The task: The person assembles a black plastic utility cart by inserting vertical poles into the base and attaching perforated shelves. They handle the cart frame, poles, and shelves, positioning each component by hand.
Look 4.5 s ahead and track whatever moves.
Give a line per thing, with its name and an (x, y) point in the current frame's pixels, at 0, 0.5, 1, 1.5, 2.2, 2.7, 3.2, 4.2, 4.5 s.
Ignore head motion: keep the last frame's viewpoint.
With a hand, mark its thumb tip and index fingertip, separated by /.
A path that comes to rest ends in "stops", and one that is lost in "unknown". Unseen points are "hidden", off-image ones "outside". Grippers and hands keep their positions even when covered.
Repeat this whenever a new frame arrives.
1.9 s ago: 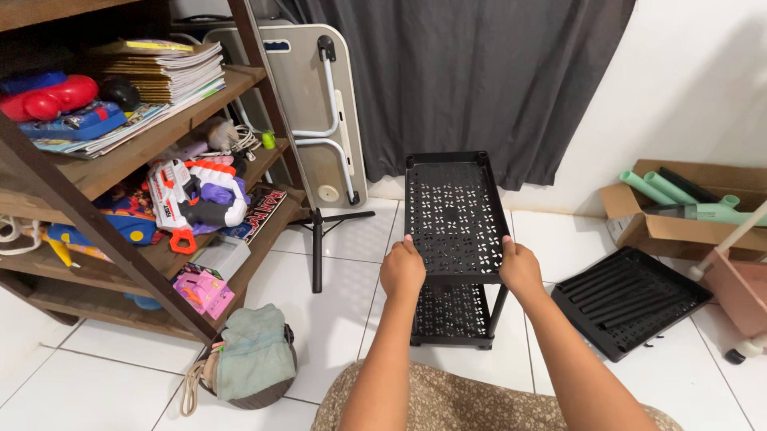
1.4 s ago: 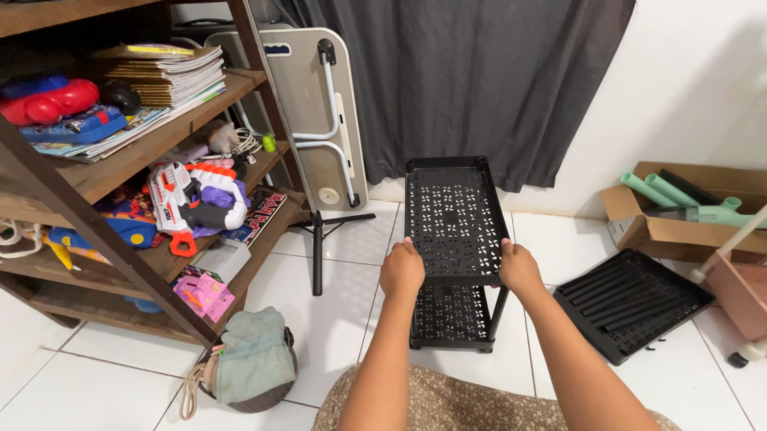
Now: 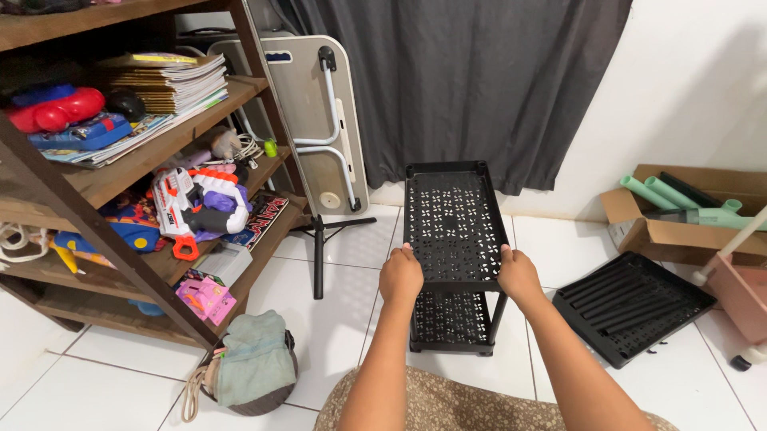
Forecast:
left hand: (406, 245)/(405, 260) (407, 246)/(408, 260) (410, 254)/(398, 228) (407, 246)/(397, 233) (422, 251)/(407, 241) (437, 260)/(405, 240) (444, 256)/(433, 247) (384, 245)/(376, 243) (381, 245)/(387, 247)
right hand: (506, 246)/(504, 267) (503, 247)/(503, 266) (495, 248)/(506, 224) (480, 260)/(472, 240) (433, 297)/(442, 276) (445, 301)/(461, 285) (462, 292)/(464, 279) (520, 255)/(517, 245) (510, 239)/(517, 233)

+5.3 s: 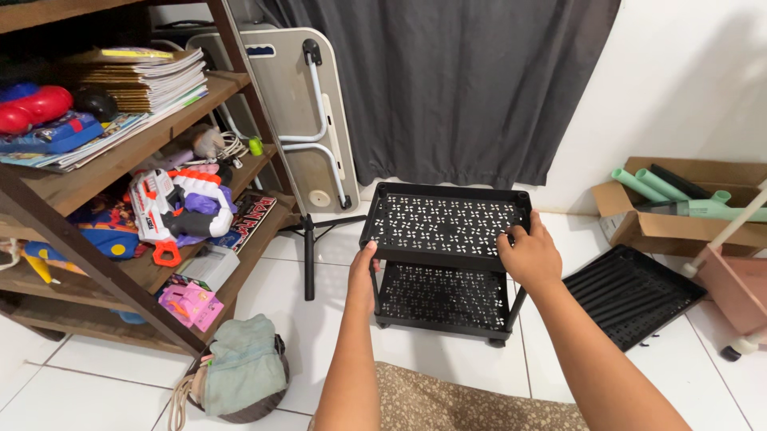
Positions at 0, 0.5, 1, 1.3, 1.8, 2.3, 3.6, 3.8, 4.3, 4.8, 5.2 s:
left hand: (371, 243)/(377, 257) (363, 240)/(378, 255) (363, 242)/(378, 255) (363, 242)/(377, 257) (362, 241)/(377, 259) (364, 242)/(377, 257) (368, 241)/(366, 258) (367, 242)/(367, 257) (366, 245)/(365, 260) (376, 248)/(367, 232) (424, 260)/(403, 249)
right hand: (501, 237)/(507, 230) (502, 237)/(507, 230) (503, 237)/(509, 230) (503, 238)/(508, 230) (503, 237)/(509, 230) (503, 238)/(509, 230) (502, 240)/(508, 232) (501, 240)/(508, 232) (500, 239)/(507, 233) (481, 246)/(483, 234) (426, 296)/(429, 259)

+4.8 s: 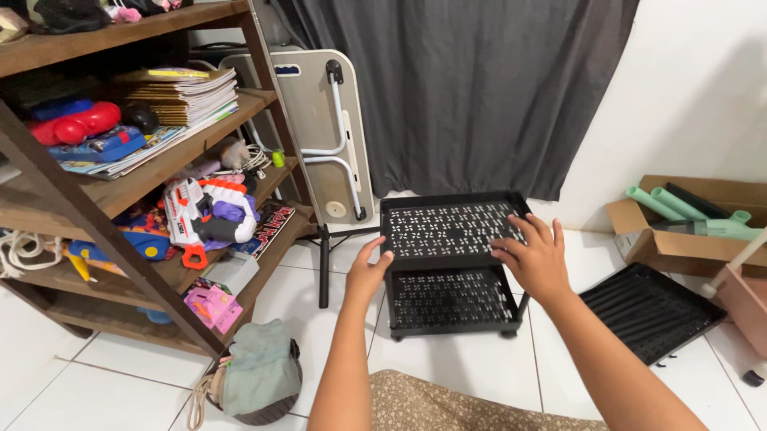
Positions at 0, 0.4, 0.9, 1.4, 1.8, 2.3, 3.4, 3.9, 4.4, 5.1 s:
black plastic utility cart: (455, 247) (470, 244) (461, 251) (436, 256) (423, 249) stops
left hand: (392, 255)/(384, 239) (439, 268)/(418, 257) (391, 255)/(381, 250) (382, 267)/(378, 255) (385, 267)/(375, 247) (388, 265)/(385, 253) stops
right hand: (495, 255)/(497, 244) (440, 302)/(444, 266) (465, 302)/(468, 283) (465, 299)/(469, 284) (464, 278)/(467, 234) (473, 261)/(475, 275) (476, 259)/(478, 278) (475, 262)/(479, 277) (478, 260)/(477, 272) (480, 262)/(474, 269)

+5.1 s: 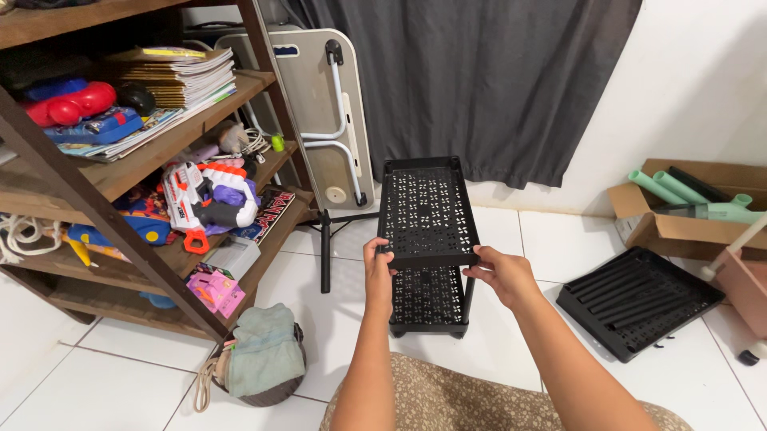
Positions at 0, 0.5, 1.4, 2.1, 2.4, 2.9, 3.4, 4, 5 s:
right hand: (481, 247)/(475, 255) (480, 246)/(471, 254) (474, 271)/(473, 241) (473, 271)/(474, 248) (473, 273)/(474, 252) (477, 267)/(475, 253) (471, 280)/(472, 252) stops

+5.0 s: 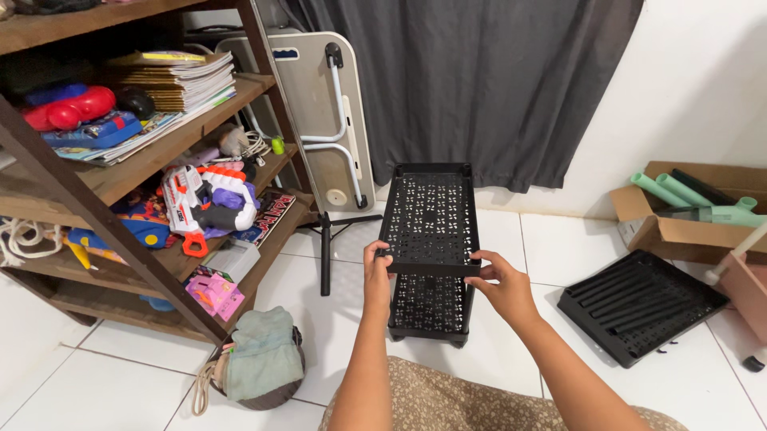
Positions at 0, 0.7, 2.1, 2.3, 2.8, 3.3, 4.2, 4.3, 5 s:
left hand: (387, 260)/(388, 247) (387, 261)/(388, 247) (376, 255)/(388, 247) (376, 255)/(388, 248) (376, 254)/(389, 248) (378, 254)/(391, 243) (383, 226)/(383, 239) stops
right hand: (469, 282)/(474, 257) (468, 281)/(473, 254) (480, 256)/(468, 256) (482, 254)/(469, 254) (482, 254)/(469, 252) (483, 256)/(469, 253) (473, 224)/(475, 240) stops

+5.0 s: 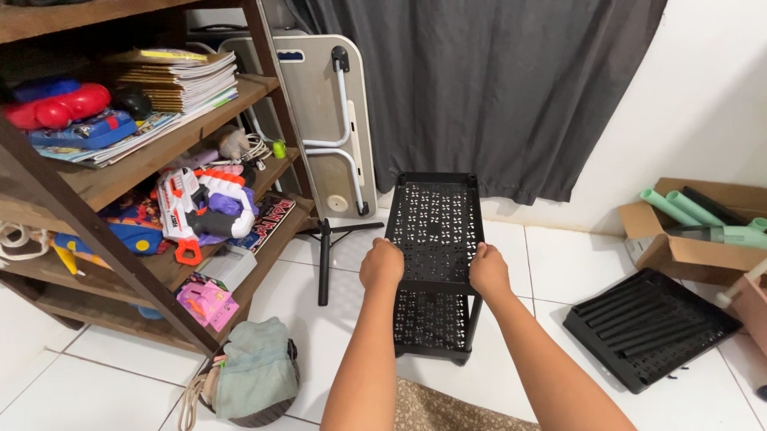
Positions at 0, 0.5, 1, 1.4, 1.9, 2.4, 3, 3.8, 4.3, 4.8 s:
black plastic utility cart: (435, 254) (434, 255) (437, 273) stops
left hand: (385, 241)/(384, 250) (391, 256)/(382, 225) (390, 264)/(384, 253) (394, 252)/(397, 253) (401, 236)/(385, 216) (393, 237)/(384, 218) (401, 224)/(403, 226) (392, 219)/(388, 202) stops
right hand: (482, 242)/(479, 252) (478, 256)/(484, 225) (477, 254)/(486, 248) (467, 257)/(481, 234) (470, 257)/(483, 226) (466, 254)/(480, 227) (465, 222)/(476, 231) (458, 232)/(469, 204) stops

